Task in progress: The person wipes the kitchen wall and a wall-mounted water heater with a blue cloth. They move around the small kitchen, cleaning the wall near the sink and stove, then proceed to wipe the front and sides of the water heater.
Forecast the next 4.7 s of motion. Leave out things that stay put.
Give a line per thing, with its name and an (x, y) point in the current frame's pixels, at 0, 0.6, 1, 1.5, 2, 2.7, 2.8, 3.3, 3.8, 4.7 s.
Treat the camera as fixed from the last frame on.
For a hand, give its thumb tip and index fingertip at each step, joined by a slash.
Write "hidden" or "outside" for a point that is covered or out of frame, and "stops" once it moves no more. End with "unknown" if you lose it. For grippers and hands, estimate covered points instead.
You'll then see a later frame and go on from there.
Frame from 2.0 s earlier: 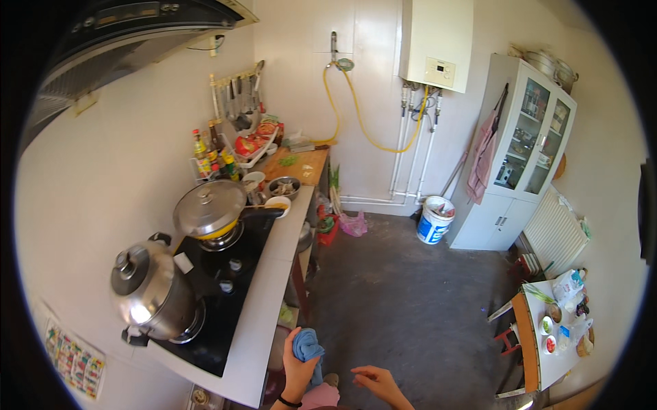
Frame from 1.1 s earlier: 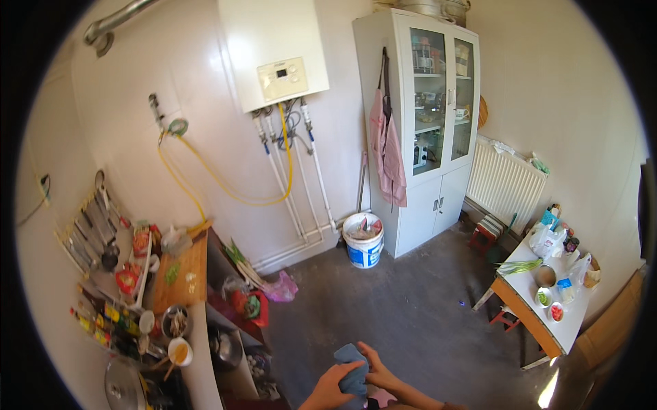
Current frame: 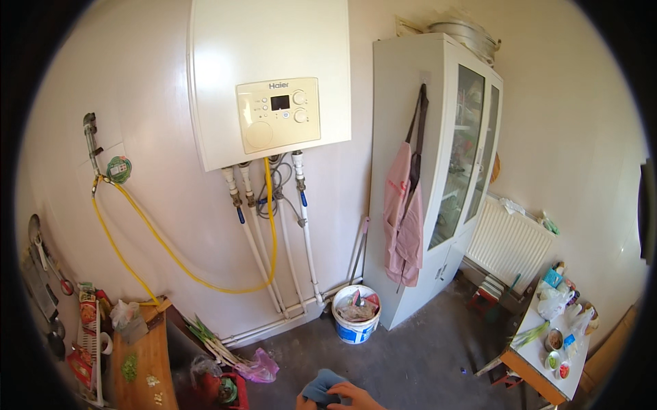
blue cloth: (322, 387) (348, 273) (339, 132) (338, 38) (346, 140) outside outside (211, 80) (301, 1) (202, 50)
left hand: (316, 389)/(324, 382) (341, 329)/(332, 311) (312, 334)/(310, 325) (267, 316)/(265, 308) (187, 177)/(171, 166) (214, 154)/(200, 143) (213, 155)/(198, 144) (208, 157)/(197, 145) (219, 161)/(199, 143) (210, 158)/(200, 143)
right hand: (331, 402)/(330, 392) (352, 273)/(350, 267) (331, 142)/(346, 124) (331, 37)/(340, 24) (341, 156)/(342, 132) outside outside (221, 86)/(203, 62) outside (202, 54)/(197, 35)

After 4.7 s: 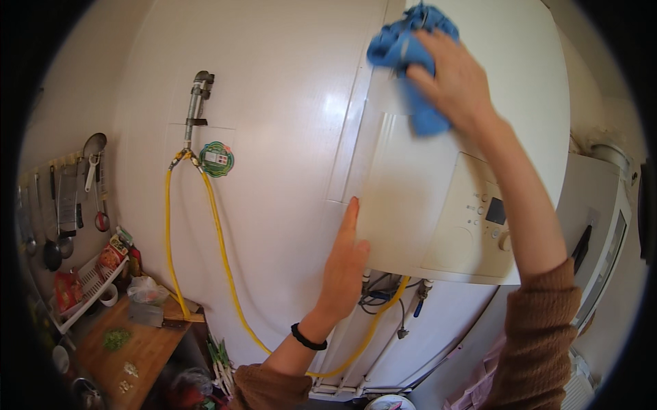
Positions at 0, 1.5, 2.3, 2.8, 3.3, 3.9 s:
blue cloth: (415, 61) (413, 226) (468, 253) (511, 265) (506, 261) (514, 258)
left hand: (365, 241)/(353, 202) (325, 240)/(329, 211) (343, 247)/(328, 208) (347, 249)/(325, 211) stops
right hand: (413, 67)/(411, 35) (400, 266)/(411, 206) (451, 280)/(469, 235) (497, 280)/(518, 250) (494, 277)/(506, 249) (503, 273)/(510, 245)

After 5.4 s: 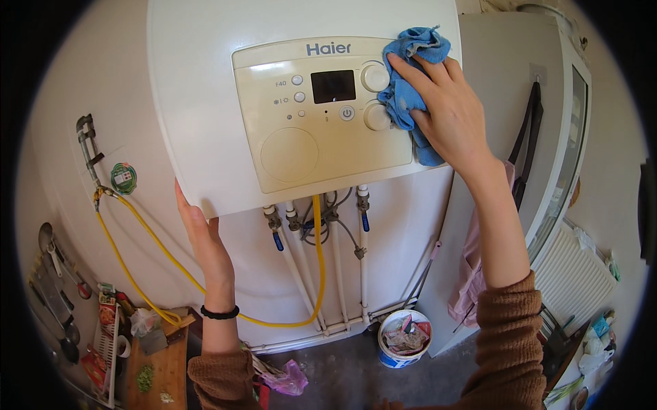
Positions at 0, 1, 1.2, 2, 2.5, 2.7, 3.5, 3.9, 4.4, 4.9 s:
blue cloth: (413, 84) (378, 46) (325, 41) (366, 72) (408, 87) (437, 93) (451, 14) outside outside (449, 25)
left hand: (190, 205)/(178, 180) (196, 203)/(184, 177) (198, 202)/(186, 177) (198, 206)/(183, 178) (204, 202)/(186, 175) unknown
right hand: (415, 105)/(396, 62) (389, 38)/(364, 17) (329, 24)/(319, 16) (387, 83)/(359, 61) (427, 112)/(391, 81) (455, 116)/(422, 84) outside outside outside (439, 6)/outside

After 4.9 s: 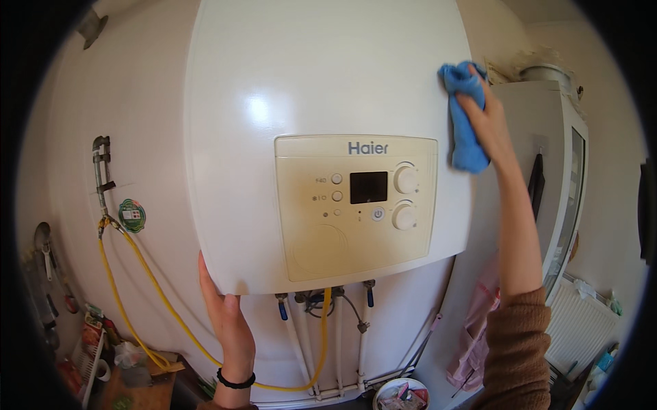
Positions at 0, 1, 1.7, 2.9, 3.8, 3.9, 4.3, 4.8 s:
blue cloth: (465, 113) (459, 193) (462, 158) (459, 159) (330, 201) (312, 207) (242, 231) (215, 165)
left hand: (230, 290)/(203, 251) (215, 290)/(193, 256) (222, 287)/(200, 252) (226, 283)/(201, 251) (266, 292)/(213, 245) (270, 313)/(222, 259) (262, 391)/(258, 360) (214, 348)/(195, 310)
right hand: (459, 94)/(467, 71) (459, 194)/(462, 155) (460, 143)/(460, 115) (458, 153)/(438, 122) unknown

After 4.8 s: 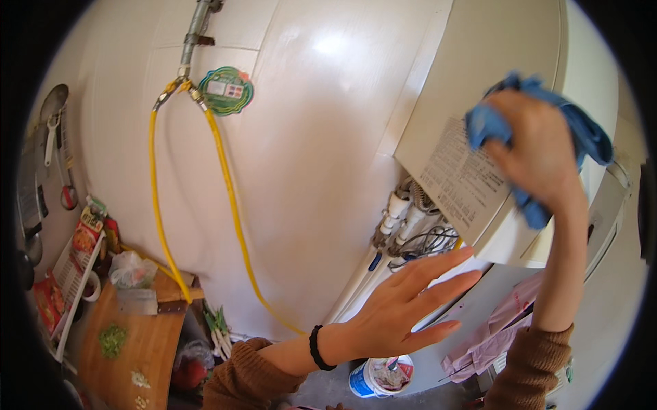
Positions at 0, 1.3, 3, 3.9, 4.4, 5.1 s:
blue cloth: (534, 138) (359, 76) (324, 81) (322, 226) (333, 168) (317, 222)
left hand: (452, 318)/(472, 275) (287, 286)/(293, 270) (271, 321)/(273, 313) (261, 342)/(262, 335) (280, 333)/(283, 322) (316, 241)/(304, 208)
right hand: (508, 140)/(500, 105) (352, 80)/(334, 59) (295, 74)/(294, 45) (310, 235)/(292, 220) (320, 179)/(314, 147) (298, 229)/(306, 211)

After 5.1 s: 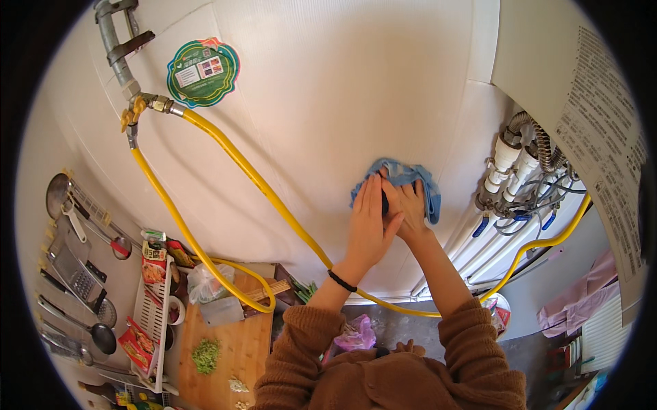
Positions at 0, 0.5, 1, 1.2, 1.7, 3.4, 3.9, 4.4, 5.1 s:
blue cloth: (398, 189) (396, 187) (396, 195) (395, 184) (423, 131) (305, 195) (303, 199) (314, 209) (198, 138)
left hand: (402, 215)/(375, 177) (407, 214)/(369, 173) (408, 220)/(372, 179) (407, 212)/(369, 170) (403, 237)/(385, 195) (328, 290)/(313, 272) (293, 222)/(298, 213) (323, 208)/(319, 208) (192, 121)/(174, 123)
right hand: (375, 200)/(380, 177) (374, 193)/(378, 176) (374, 200)/(379, 180) (369, 195)/(376, 171) (402, 137)/(445, 91) (301, 207)/(272, 189) (300, 219)/(271, 209) (384, 124)/(372, 111) (448, 120)/(438, 97)

